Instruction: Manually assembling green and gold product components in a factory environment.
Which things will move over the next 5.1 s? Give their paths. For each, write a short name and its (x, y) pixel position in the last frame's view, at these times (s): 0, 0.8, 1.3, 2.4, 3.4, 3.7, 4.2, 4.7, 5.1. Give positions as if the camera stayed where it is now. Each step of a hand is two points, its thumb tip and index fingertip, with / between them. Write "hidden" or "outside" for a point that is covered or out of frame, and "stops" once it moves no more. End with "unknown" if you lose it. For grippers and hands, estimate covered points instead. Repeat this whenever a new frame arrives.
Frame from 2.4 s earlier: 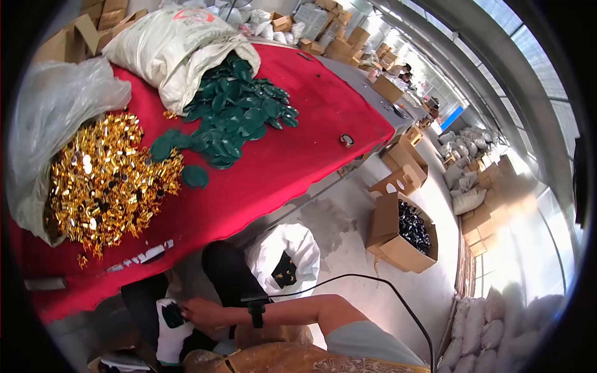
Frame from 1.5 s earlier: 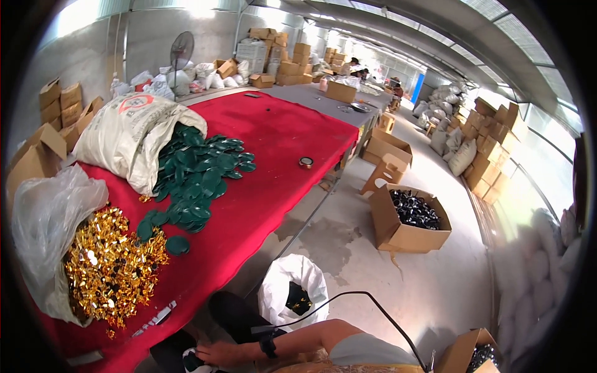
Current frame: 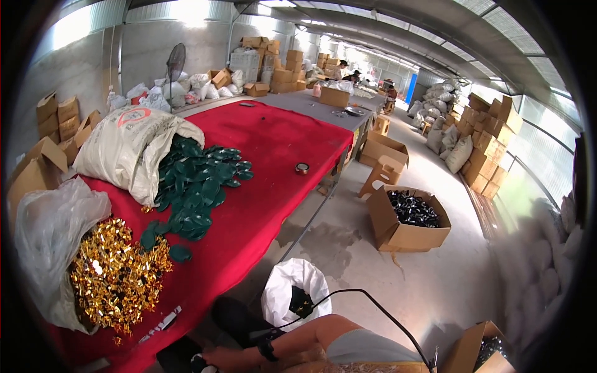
stack of green plastic discs: (198, 365) outside outside outside outside outside outside outside outside
left hand: (211, 370)/(203, 357) outside/(210, 366) outside outside outside outside outside outside outside
right hand: (209, 368)/(205, 363) outside/(217, 370) outside outside outside outside outside outside outside

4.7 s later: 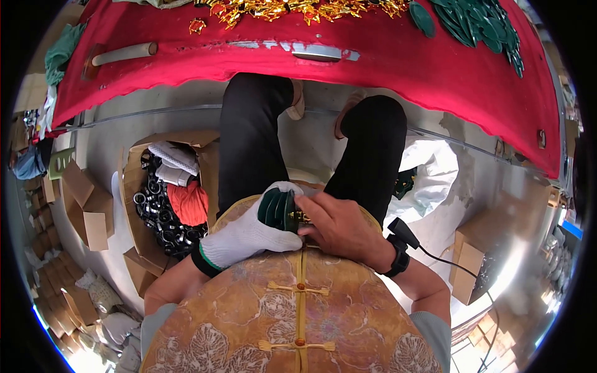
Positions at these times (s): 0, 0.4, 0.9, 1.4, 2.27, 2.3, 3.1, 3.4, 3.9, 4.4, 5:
stack of green plastic discs: (277, 209) (281, 217) (278, 203) (282, 214) (281, 215) (281, 215) (281, 216) (285, 222) (280, 202) (285, 219) (291, 195)
small gold knob: (301, 216) (305, 218) (299, 200) (306, 213) (305, 214) (306, 213) (303, 213) (307, 214) (302, 198) (307, 213) (314, 196)
left hand: (298, 243)/(301, 193) (306, 248)/(299, 198) (301, 228)/(294, 182) (307, 244)/(301, 196) (304, 245)/(299, 197) (305, 245)/(300, 197) (306, 240)/(296, 194) (308, 232)/(302, 194) (301, 223)/(295, 181) (307, 234)/(303, 194) (313, 224)/(307, 176)
right hand: (299, 231)/(298, 194) (302, 227)/(302, 204) (298, 202)/(300, 209) (298, 221)/(302, 200) (302, 225)/(303, 204) (303, 224)/(304, 205) (302, 223)/(302, 200) (304, 222)/(305, 201) (302, 202)/(303, 200) (307, 221)/(308, 198) (309, 207)/(315, 183)

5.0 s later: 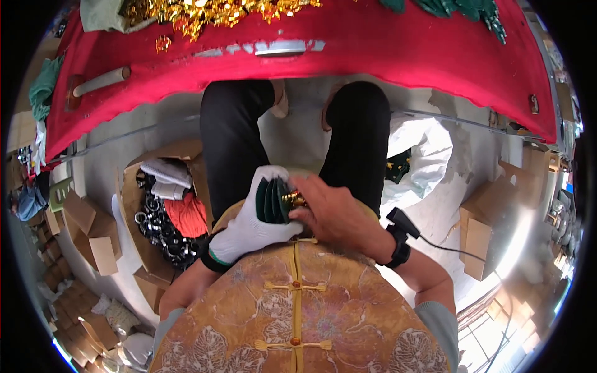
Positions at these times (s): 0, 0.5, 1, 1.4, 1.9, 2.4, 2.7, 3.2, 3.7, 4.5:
stack of green plastic discs: (273, 200) (267, 191) (276, 176) (285, 172) (298, 169) (305, 167) (315, 165) (308, 153) (301, 157) (274, 166)
small gold knob: (295, 199) (284, 191) (293, 180) (303, 168) hidden hidden hidden (325, 151) hidden hidden
left hand: (299, 225)/(286, 179) (292, 218)/(280, 178) (291, 185)/(283, 162) (301, 184)/(294, 154) (317, 189)/(310, 149) (323, 183)/(317, 152) (329, 179)/(327, 148) (325, 178)/(320, 134) (317, 204)/(330, 155) (289, 208)/(300, 172)
right hand: (291, 210)/(294, 186) (283, 198)/(284, 191) (288, 197)/(293, 187) (300, 173)/(298, 157) (310, 162)/(307, 148) (317, 158)/(314, 148) (326, 152)/(320, 147) (322, 154)/(323, 134) (310, 167)/(317, 131) (290, 175)/(292, 149)

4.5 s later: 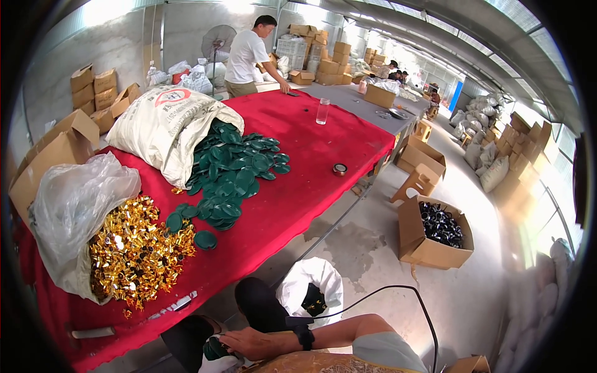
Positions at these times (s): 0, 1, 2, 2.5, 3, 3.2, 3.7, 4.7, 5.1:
stack of green plastic discs: (215, 349) (209, 358) (216, 362) (213, 369) (225, 367) (219, 364) (218, 371) (223, 361) (217, 350)
small gold knob: hidden hidden (224, 353) (221, 362) (230, 358) (224, 355) (219, 361) (231, 355) (294, 309)
left hand: (237, 363)/(230, 346) (231, 365)/(216, 348) (224, 361)/(211, 353) outside/(213, 353) (235, 367)/(217, 356) (230, 364)/(208, 352) (241, 370)/(211, 357) (243, 365)/(223, 349) (234, 356)/(221, 340)
right hand: (230, 351)/(219, 338) (221, 358)/(208, 347) (211, 348)/(219, 355) (226, 365)/(214, 357) (220, 353)/(227, 359) (219, 353)/(226, 359) (224, 362)/(214, 356) (225, 346)/(235, 356) (294, 306)/(297, 302)

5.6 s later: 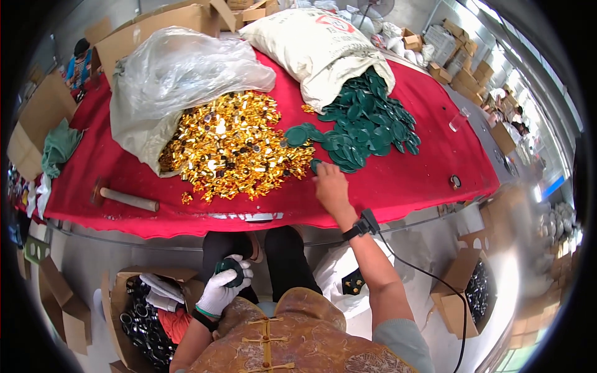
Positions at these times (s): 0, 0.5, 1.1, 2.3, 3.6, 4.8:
stack of green plastic discs: (229, 272) (236, 272) (239, 274) (233, 273) (247, 282) (255, 298)
green plastic disc: (316, 167) (253, 270) hidden hidden hidden hidden
small gold knob: hidden hidden hidden (253, 268) (267, 277) (269, 296)
left hand: (234, 273)/(238, 257) (255, 291)/(250, 254) (256, 288)/(246, 261) (262, 291)/(238, 253) (273, 295)/(247, 262) (273, 311)/(259, 282)
right hand: (319, 178)/(323, 168) (260, 267)/(255, 258) (259, 263)/(255, 243) (258, 273)/(252, 261) (267, 273)/(263, 270) (266, 286)/(270, 298)

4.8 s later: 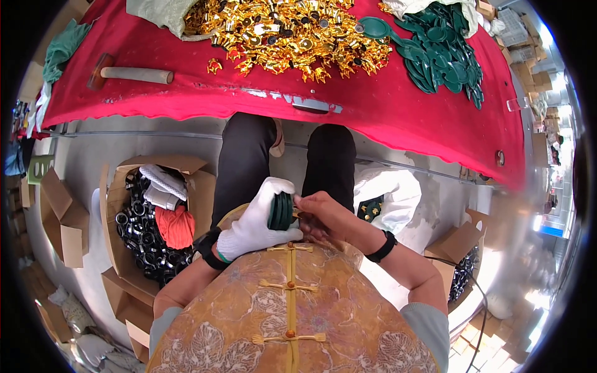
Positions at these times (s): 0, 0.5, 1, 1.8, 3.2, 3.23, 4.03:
stack of green plastic discs: (281, 212) (270, 206) (259, 196) (276, 201) (285, 214) (285, 215) (280, 200)
small gold knob: (298, 211) (288, 207) (272, 203) hidden hidden hidden hidden
left hand: (298, 233)/(291, 192) (292, 235)/(284, 187) (271, 221)/(267, 185) (286, 217)/(285, 188) (294, 225)/(296, 214) (293, 226)/(296, 216) (301, 228)/(288, 189)
right hand: (298, 198)/(297, 213) (290, 210)/(293, 202) (281, 216)/(275, 199) (276, 191)/(277, 201) (277, 212)/(284, 193) (277, 216)/(285, 195) (284, 203)/(290, 191)

